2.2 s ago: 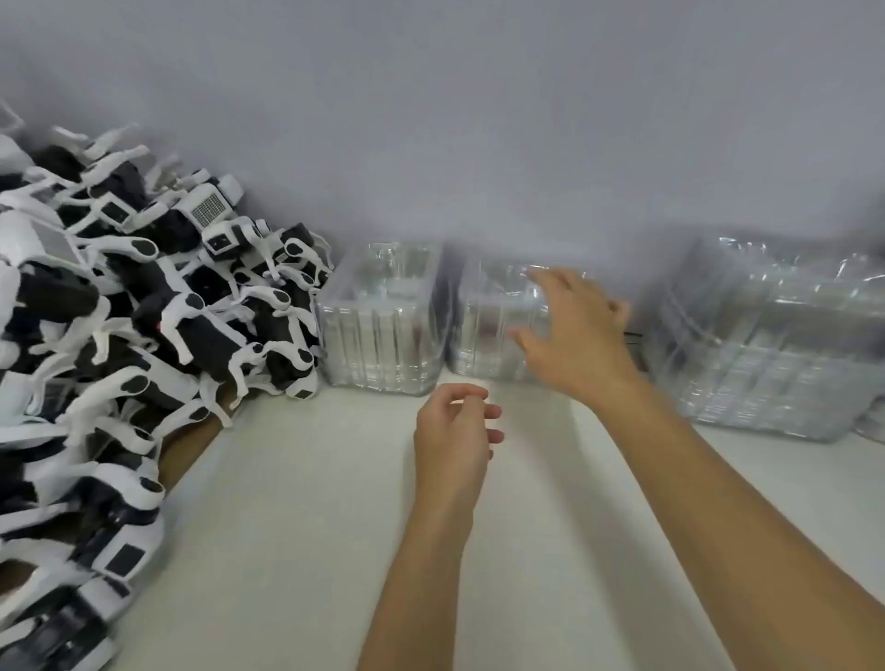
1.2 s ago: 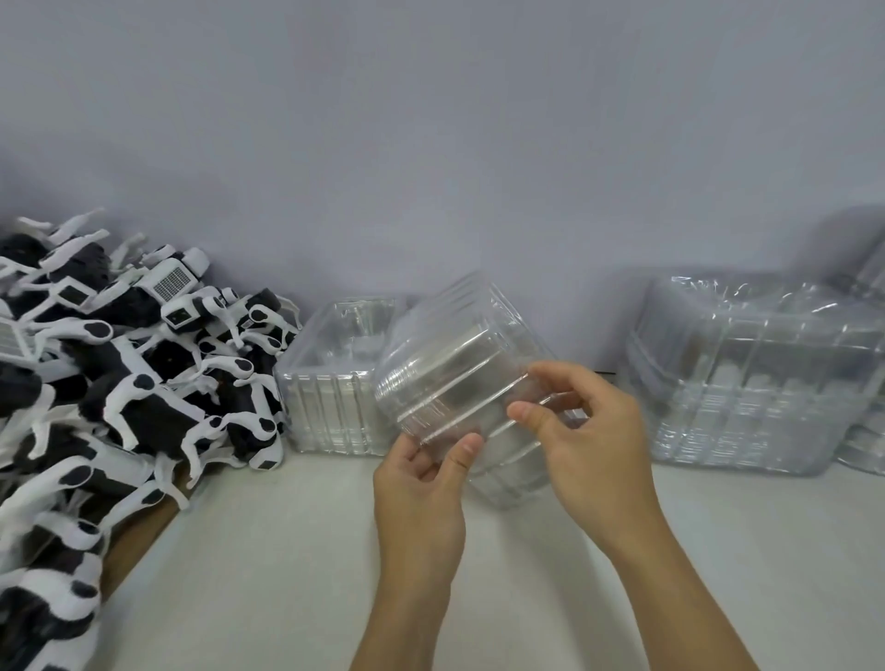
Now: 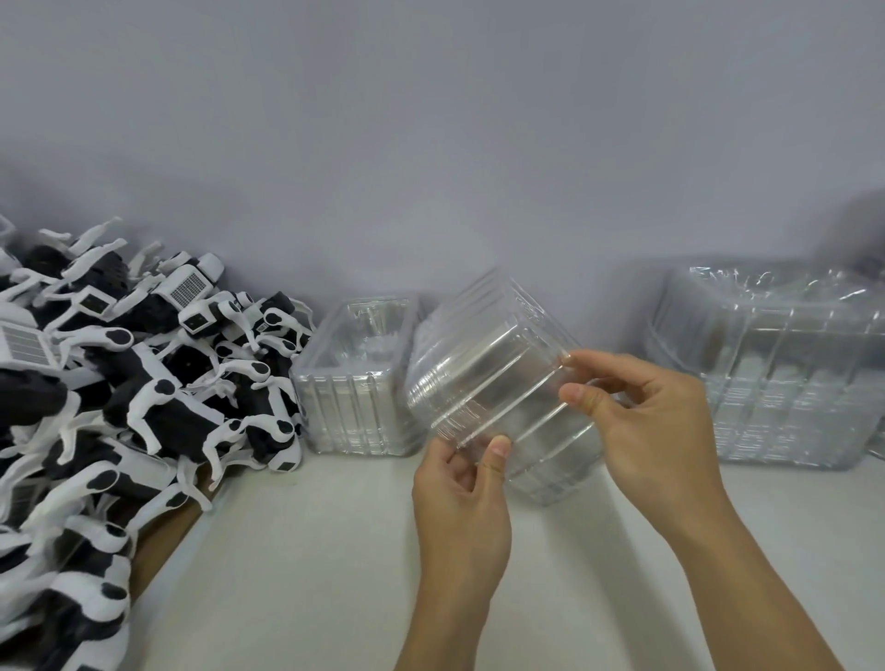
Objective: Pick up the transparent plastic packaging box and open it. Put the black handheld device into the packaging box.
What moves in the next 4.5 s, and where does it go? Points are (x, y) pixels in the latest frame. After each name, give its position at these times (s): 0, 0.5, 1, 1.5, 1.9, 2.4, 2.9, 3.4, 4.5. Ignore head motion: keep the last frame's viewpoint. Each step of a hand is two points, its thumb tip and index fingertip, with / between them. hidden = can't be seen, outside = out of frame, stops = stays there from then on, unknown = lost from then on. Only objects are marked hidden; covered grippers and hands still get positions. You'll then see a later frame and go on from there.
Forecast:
stack of clear plastic trays: (505, 387) (510, 387) (519, 388) (523, 375) stops
clear plastic packaging tray: hidden hidden (650, 256) (573, 305) (550, 346) (514, 381) (491, 517) (504, 522) (504, 522)
black and white robot dog device: (180, 422) (180, 422) (180, 422) (180, 422) (180, 422) (180, 422) (180, 422) (180, 422) (282, 318)
left hand: (500, 436)/(495, 418) (500, 437)/(496, 421) (500, 437)/(495, 419) (495, 404)/(514, 437) (411, 457)/(433, 457) (314, 452)/(336, 442) (399, 456)/(393, 459) (237, 447)/(238, 432) (245, 383)/(268, 358)
right hand: (557, 386)/(556, 359) (577, 372)/(579, 345) (724, 300)/(725, 255) (614, 375)/(615, 332) (562, 394)/(556, 361) (485, 470)/(458, 441) (461, 564)/(453, 560) (464, 537)/(464, 528) (508, 467)/(491, 438)

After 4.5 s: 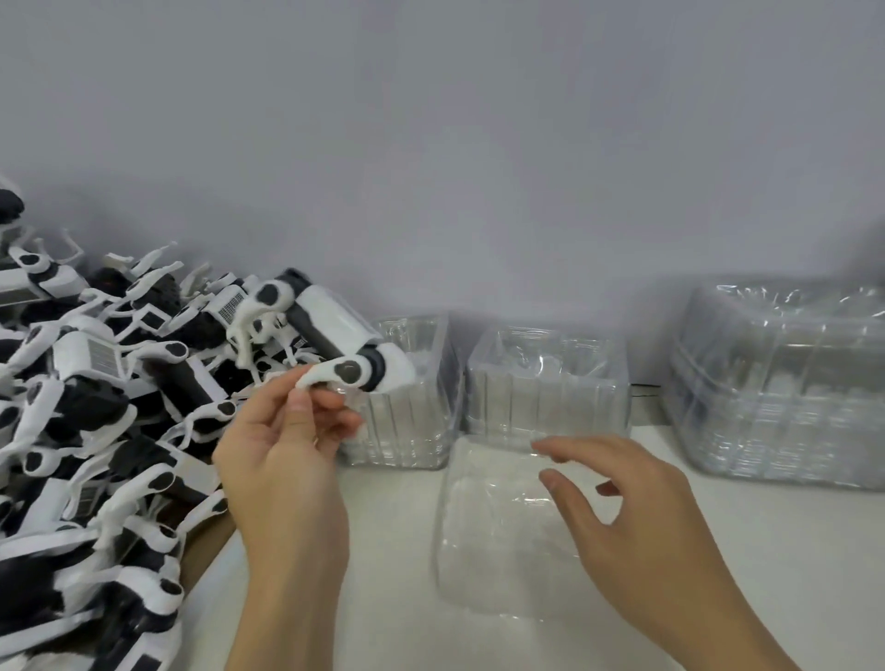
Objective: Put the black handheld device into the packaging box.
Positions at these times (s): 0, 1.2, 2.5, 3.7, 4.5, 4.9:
clear plastic packaging tray: (539, 533) (539, 533) (544, 557) (538, 554) stops
black and white robot dog device: (329, 332) (531, 423) (535, 487) (527, 483) (521, 482) (523, 491)
left hand: (296, 392)/(319, 368) (468, 410)/(484, 373) (462, 466)/(462, 449) (460, 445)/(466, 439) (458, 450)/(465, 444) (467, 467)/(467, 448)
right hand: (543, 477)/(526, 447) (540, 456)/(563, 409) (537, 503)/(534, 465) (531, 500)/(519, 460) (547, 493)/(522, 468) (543, 497)/(521, 469)

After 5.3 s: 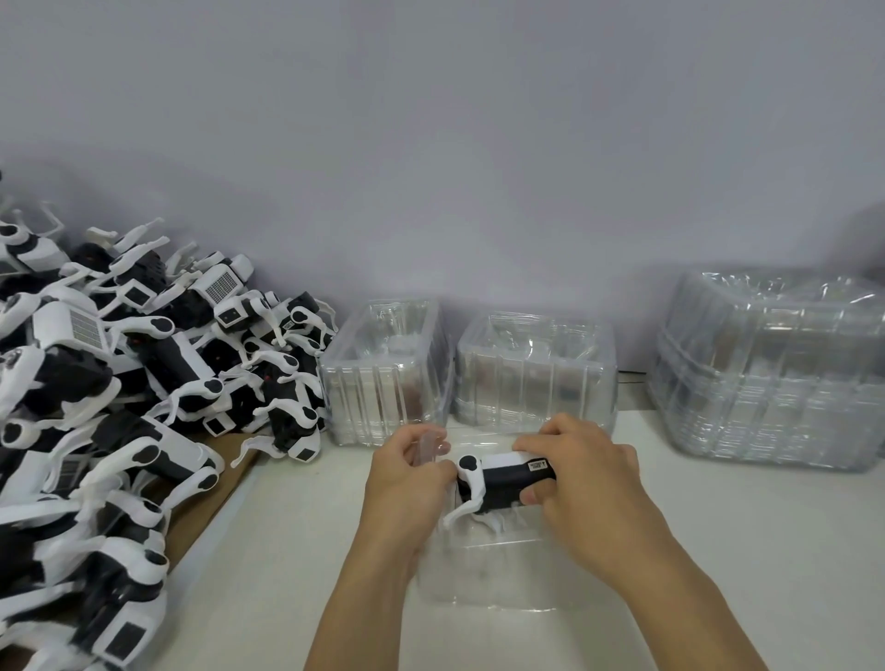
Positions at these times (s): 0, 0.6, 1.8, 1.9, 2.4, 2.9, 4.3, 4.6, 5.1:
left hand: (456, 469)/(451, 431) (454, 471)/(451, 429) (468, 444)/(452, 426) (467, 443)/(451, 425) (467, 436)/(447, 420) (446, 427)/(451, 424) (450, 443)/(448, 425) stops
right hand: (527, 477)/(505, 453) (456, 471)/(493, 481) (574, 471)/(572, 455) (573, 468)/(566, 455) (563, 453)/(554, 425) (468, 459)/(457, 446) (543, 441)/(522, 426) (462, 453)/(475, 459) (499, 439)/(480, 439)

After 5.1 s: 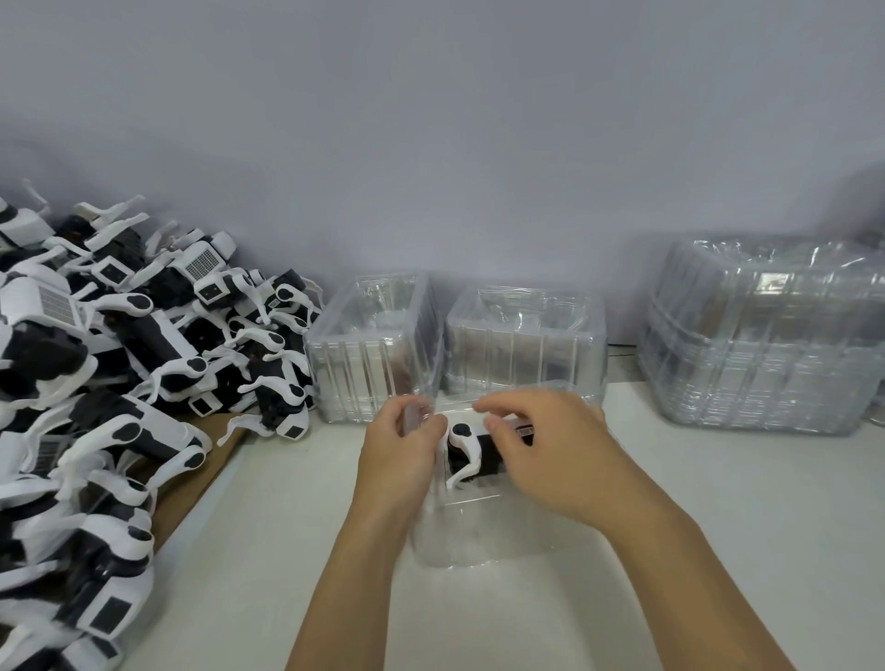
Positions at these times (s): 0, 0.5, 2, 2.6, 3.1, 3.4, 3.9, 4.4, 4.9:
clear plastic packaging tray: (514, 484) (516, 483) (515, 486) (517, 484) (514, 483) (511, 481) (516, 479) (510, 373) (385, 326)
black and white robot dog device: (495, 447) (504, 439) (498, 447) (502, 441) (496, 440) (515, 430) (530, 432) (495, 340) (407, 304)
left hand: (439, 414)/(438, 397) (444, 427)/(440, 396) (434, 421)/(438, 395) (433, 417)/(439, 398) (434, 398)/(438, 383) (516, 422)/(506, 384) (559, 507)/(518, 407) (517, 409)/(479, 337) (339, 328)/(400, 341)
right hand: (487, 410)/(469, 410) (548, 426)/(525, 401) (541, 453)/(477, 469) (509, 405)/(483, 398) (469, 416)/(455, 403) (565, 401)/(542, 381) (561, 397)/(530, 401) (668, 317)/(651, 303) (453, 378)/(457, 361)

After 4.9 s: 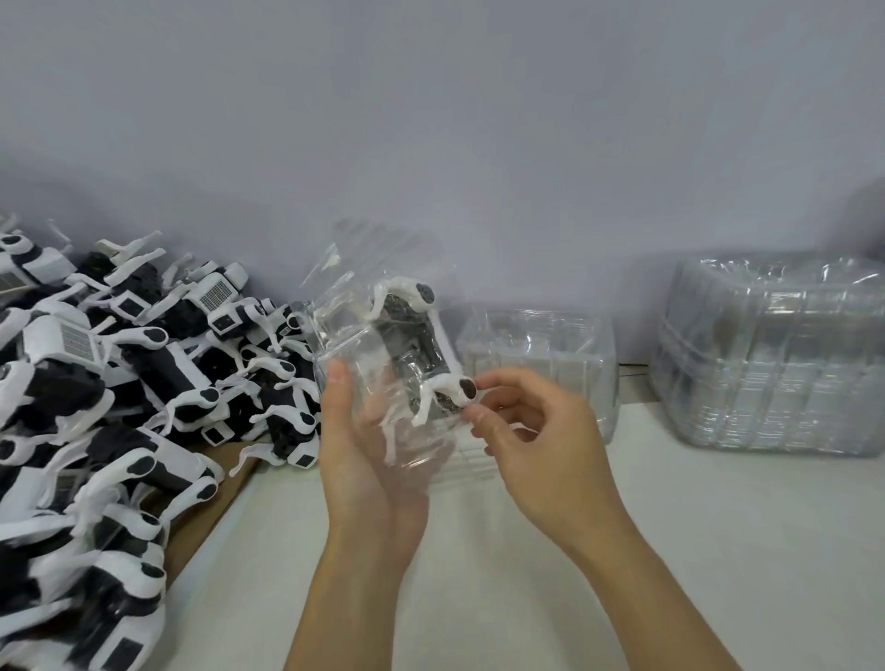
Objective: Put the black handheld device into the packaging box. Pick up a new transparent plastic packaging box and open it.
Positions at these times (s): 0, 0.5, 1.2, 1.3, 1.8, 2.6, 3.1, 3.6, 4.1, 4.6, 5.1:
stack of clear plastic trays: (539, 365) (539, 365) (539, 365) (539, 365) (539, 365) (539, 365) (539, 365) (539, 365) (550, 367) (559, 363) (550, 374)
clear plastic packaging tray: (394, 357) (412, 365) (499, 406) (495, 409) (579, 482) (692, 530) (867, 537) stops
black and white robot dog device: (415, 349) (432, 358) (506, 390) (503, 394) (560, 440) (686, 486) outside stops
left hand: (349, 360)/(409, 368) (368, 367)/(425, 370) (483, 393)/(493, 364) (477, 394)/(489, 368) (603, 516)/(555, 408) (581, 470)/(594, 465) (492, 445)/(517, 439) (538, 390)/(561, 348) (532, 351)/(568, 347) (538, 329)/(570, 307) (510, 266)/(520, 242)
right hand: (463, 406)/(467, 389) (468, 409)/(475, 403) (550, 348)/(542, 336) (546, 352)/(538, 341) (713, 334)/(682, 358) (686, 372)/(677, 339) (567, 437)/(548, 398) (607, 432)/(616, 391) (608, 414)/(623, 431) (605, 389)/(604, 391) (627, 406)/(621, 420)

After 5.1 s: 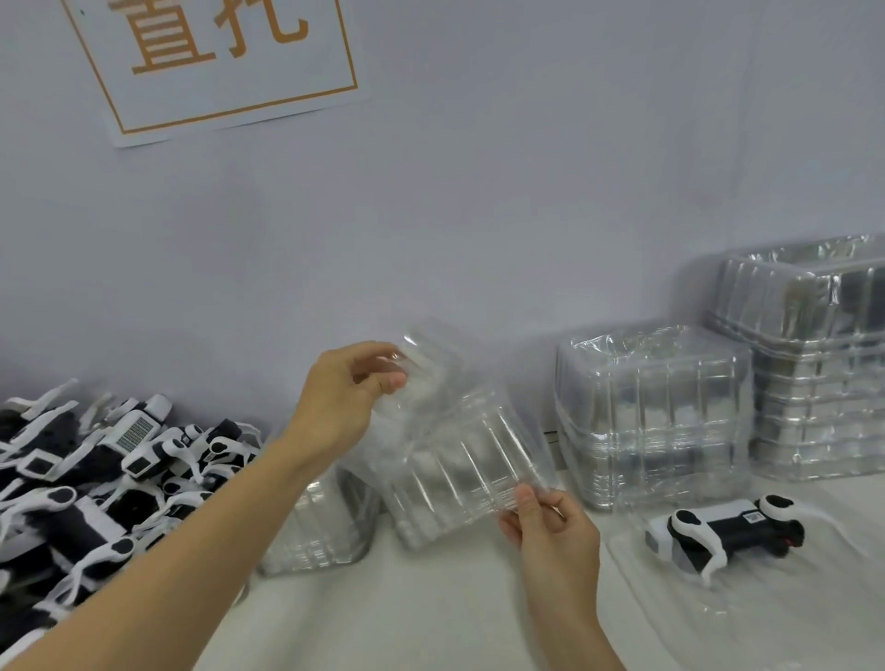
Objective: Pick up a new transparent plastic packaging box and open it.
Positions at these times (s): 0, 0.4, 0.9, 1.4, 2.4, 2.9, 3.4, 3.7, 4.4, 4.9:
stack of clear plastic trays: (454, 468) (479, 472) (458, 483) stops
clear plastic packaging tray: (404, 394) (359, 366) (363, 429) (394, 422) (232, 447) (329, 413) (409, 428) (426, 440) (429, 557) (447, 643)
left hand: (395, 381)/(402, 359) (346, 364)/(337, 338) (350, 475)/(328, 436) (331, 467)/(312, 441) (164, 511)/(150, 492) (302, 477)/(286, 449) (429, 517)/(452, 487) (345, 466)/(327, 432) (334, 526)/(327, 536) (218, 540)/(197, 527)
right hand: (522, 488)/(519, 503) (535, 515)/(516, 544) (398, 490)/(385, 461) (420, 474)/(420, 473) (471, 469)/(457, 458) (464, 398)/(425, 403) (433, 434)/(496, 366) (460, 436)/(500, 377) (467, 537)/(477, 496) (486, 551)/(502, 514)

